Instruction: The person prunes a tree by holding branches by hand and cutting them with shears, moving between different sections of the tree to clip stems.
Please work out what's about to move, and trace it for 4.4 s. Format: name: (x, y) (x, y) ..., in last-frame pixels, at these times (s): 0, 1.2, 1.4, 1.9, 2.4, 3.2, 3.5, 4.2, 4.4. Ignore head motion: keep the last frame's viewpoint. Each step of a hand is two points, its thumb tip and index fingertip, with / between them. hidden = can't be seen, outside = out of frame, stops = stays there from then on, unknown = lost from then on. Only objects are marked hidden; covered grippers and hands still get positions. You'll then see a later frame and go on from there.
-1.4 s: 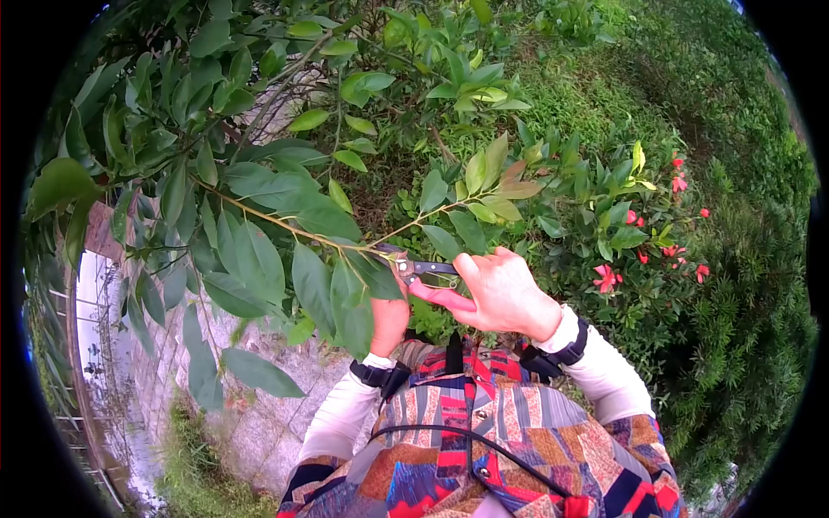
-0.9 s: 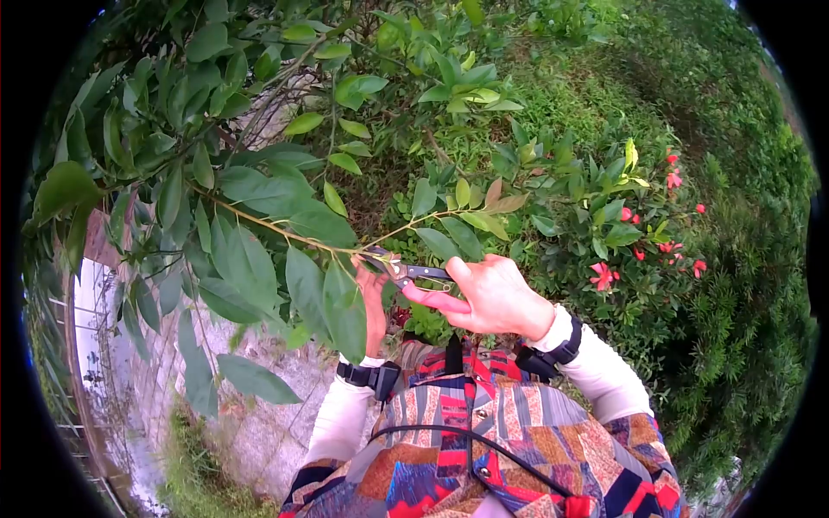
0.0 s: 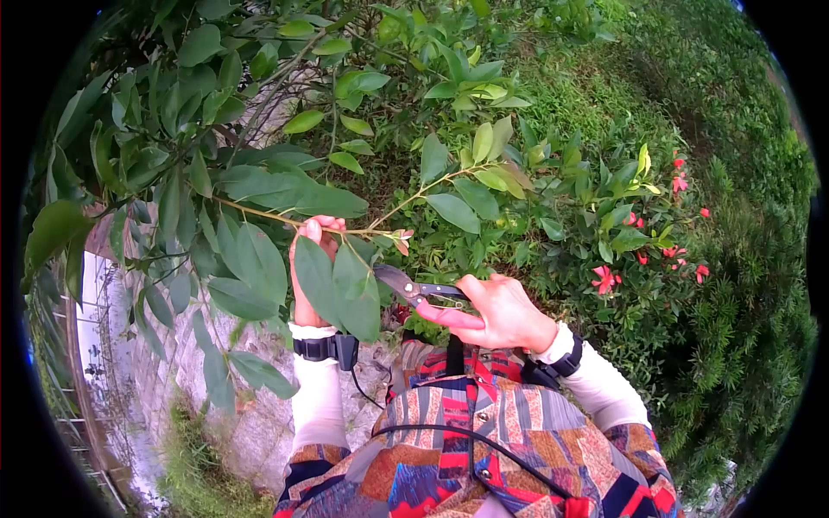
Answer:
pruning shears with pink and black handles: (430, 299) (423, 295) (440, 292) (373, 271) (359, 264) stops
leafy branch with yellowish stem and reddish tip: (326, 229) (317, 241) (322, 244) (309, 249) stops
left hand: (310, 220)/(327, 221) (321, 231)/(320, 222) (322, 234)/(321, 235) (318, 245)/(319, 253) (320, 245)/(319, 254) (317, 246)/(320, 251) (316, 246)/(320, 243) stops
right hand: (457, 325)/(472, 294) (450, 318)/(462, 290) (459, 327)/(466, 298) (389, 294)/(371, 270) (373, 284)/(359, 255) (372, 285)/(356, 259) (377, 284)/(361, 260) stops

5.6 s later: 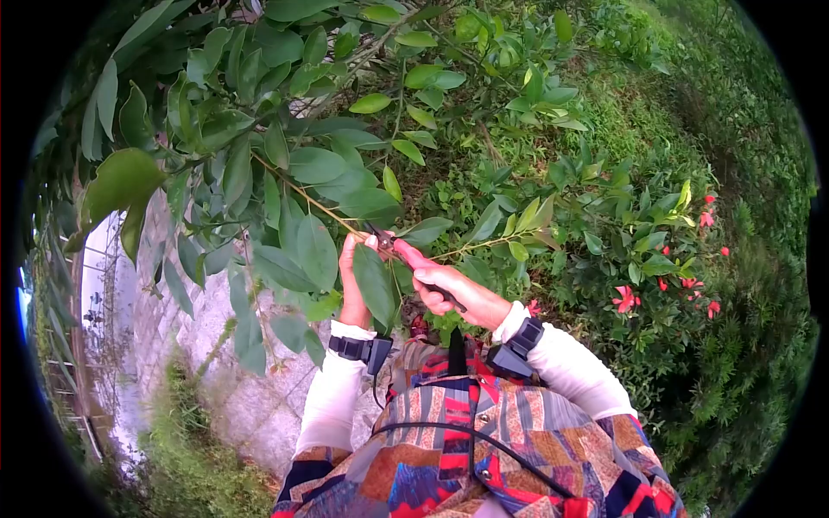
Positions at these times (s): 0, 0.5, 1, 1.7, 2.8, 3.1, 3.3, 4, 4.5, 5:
pruning shears with pink and black handles: (404, 253) (426, 243) (392, 244) (389, 239) (385, 234) (396, 230) (406, 251) (398, 260) stops
left hand: (371, 234)/(373, 233) (375, 236)/(378, 235) (362, 234)/(370, 236) (373, 235)/(374, 231) (376, 236)/(376, 236) (379, 235)/(380, 235) (369, 237)/(375, 238) (363, 244)/(378, 246) stops
right hand: (417, 269)/(424, 288) (446, 258)/(445, 279) (407, 259)/(414, 282) (401, 259)/(418, 274) (401, 254)/(402, 267) (417, 254)/(398, 258) (427, 268)/(405, 270) (421, 277)/(405, 278) (416, 280)/(427, 281) (413, 285)/(432, 275)

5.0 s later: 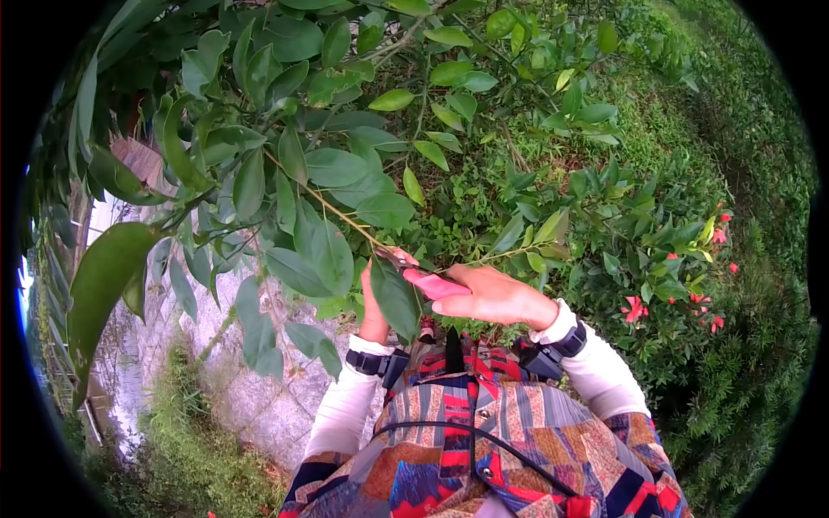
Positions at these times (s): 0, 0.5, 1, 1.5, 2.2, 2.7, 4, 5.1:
pruning shears with pink and black handles: (417, 276) (412, 271) (424, 271) (456, 256) (553, 272) (536, 277) (443, 191) (444, 184)
leafy branch with yellowish stem and reddish tip: (367, 236) (368, 234) (370, 233) (375, 234) (397, 237) (396, 236) (376, 241) (368, 227)
left hand: (379, 253)/(398, 253) (395, 257)/(402, 252) (404, 250)/(402, 252) (401, 241)/(408, 242) (414, 238)/(425, 244) (412, 233)/(421, 238) (405, 249)/(413, 254) (387, 213)/(369, 184)
right hand: (436, 302)/(453, 287) (426, 297)/(447, 283) (435, 290)/(428, 291) (471, 289)/(451, 270) (563, 298)/(546, 264) (549, 308)/(556, 295) (442, 207)/(462, 208) (450, 208)/(476, 191)

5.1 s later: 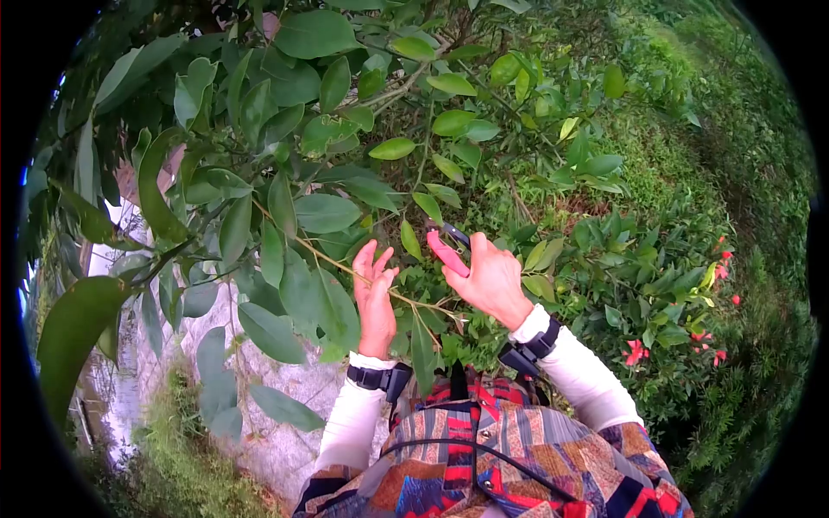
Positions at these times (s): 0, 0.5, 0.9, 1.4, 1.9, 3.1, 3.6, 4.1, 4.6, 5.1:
pruning shears with pink and black handles: (446, 242) (443, 239) (445, 245) (452, 243) (461, 245) (462, 235) (472, 228) (475, 232) (503, 225) (475, 203)
left hand: (389, 270)/(372, 239) (388, 252)/(369, 213) (394, 260)/(381, 223) (399, 267)/(390, 226) (402, 268)/(396, 228) (406, 269)/(405, 228) stops
right hand: (450, 266)/(476, 250) (449, 261)/(474, 245) (456, 272)/(481, 258) (458, 274)/(484, 258) (461, 274)/(490, 261) (460, 254)/(468, 254) (471, 245)/(460, 226) (472, 252)/(467, 245) (500, 253)/(520, 247) (477, 229)/(503, 224)

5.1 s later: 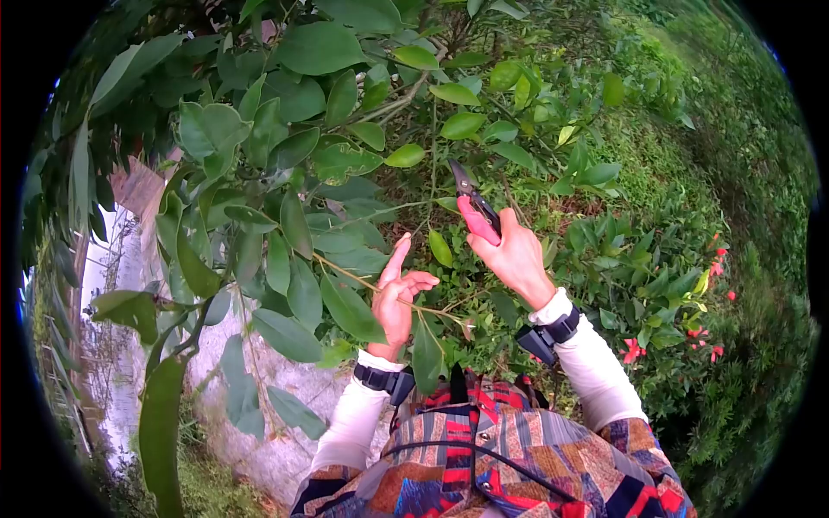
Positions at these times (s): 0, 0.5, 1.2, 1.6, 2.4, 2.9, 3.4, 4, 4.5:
pruning shears with pink and black handles: (473, 207) (469, 209) (470, 207) (472, 208) (479, 214) (472, 203) (462, 268) (476, 179) (475, 184)
leafy branch with yellowish stem and reddish tip: (381, 293) (381, 292) (385, 288) (384, 290) (396, 282) (395, 277) (402, 276) (391, 278) (387, 276)
right hand: (475, 233)/(501, 227) (476, 234)/(502, 227) (474, 233)/(500, 227) (479, 233)/(498, 231) (490, 242)/(510, 231) (478, 232)/(498, 222) (483, 289)/(497, 263) (486, 209)/(511, 197) (488, 213)/(513, 199)

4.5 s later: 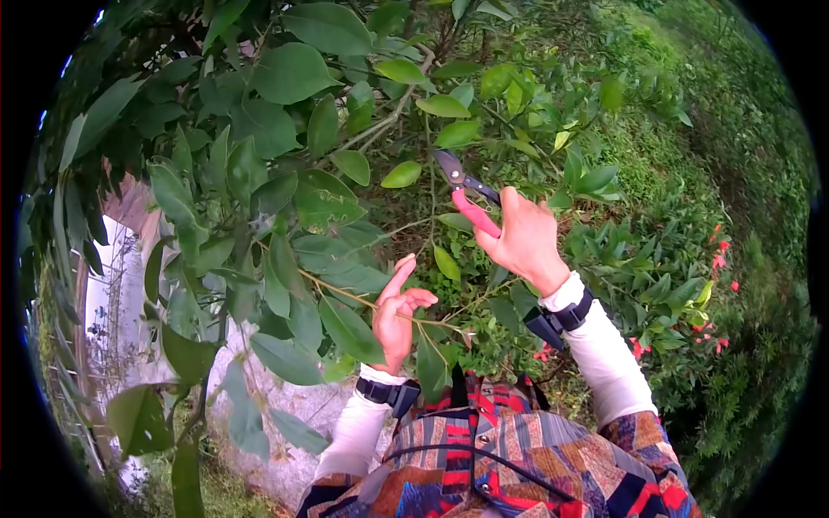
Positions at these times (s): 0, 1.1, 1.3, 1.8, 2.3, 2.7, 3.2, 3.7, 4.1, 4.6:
pruning shears with pink and black handles: (469, 194) (459, 187) (456, 191) (460, 263) (552, 290) (569, 321) (591, 334) (594, 342) (600, 287) (581, 266)
leafy branch with yellowish stem and reddish tip: (377, 308) (377, 307) (380, 307) (392, 316) (410, 331) (474, 384) (477, 477) stops
left hand: (401, 294)/(412, 258) (402, 294)/(411, 258) (402, 294)/(412, 258) (399, 291)/(401, 252) (396, 288)/(398, 251) (394, 325)/(441, 292) (476, 366)/(490, 322) (566, 246)/(550, 210) (572, 206)/(571, 174) (531, 238)/(534, 205)
right hand: (483, 224)/(508, 208) (472, 213)/(500, 198) (471, 218)/(495, 203) (482, 299)/(500, 266) (557, 324)/(566, 308) (572, 354)/(582, 338) (593, 365)/(600, 351) (594, 376)/(602, 360) (597, 325)/(606, 313) (574, 301)/(593, 295)

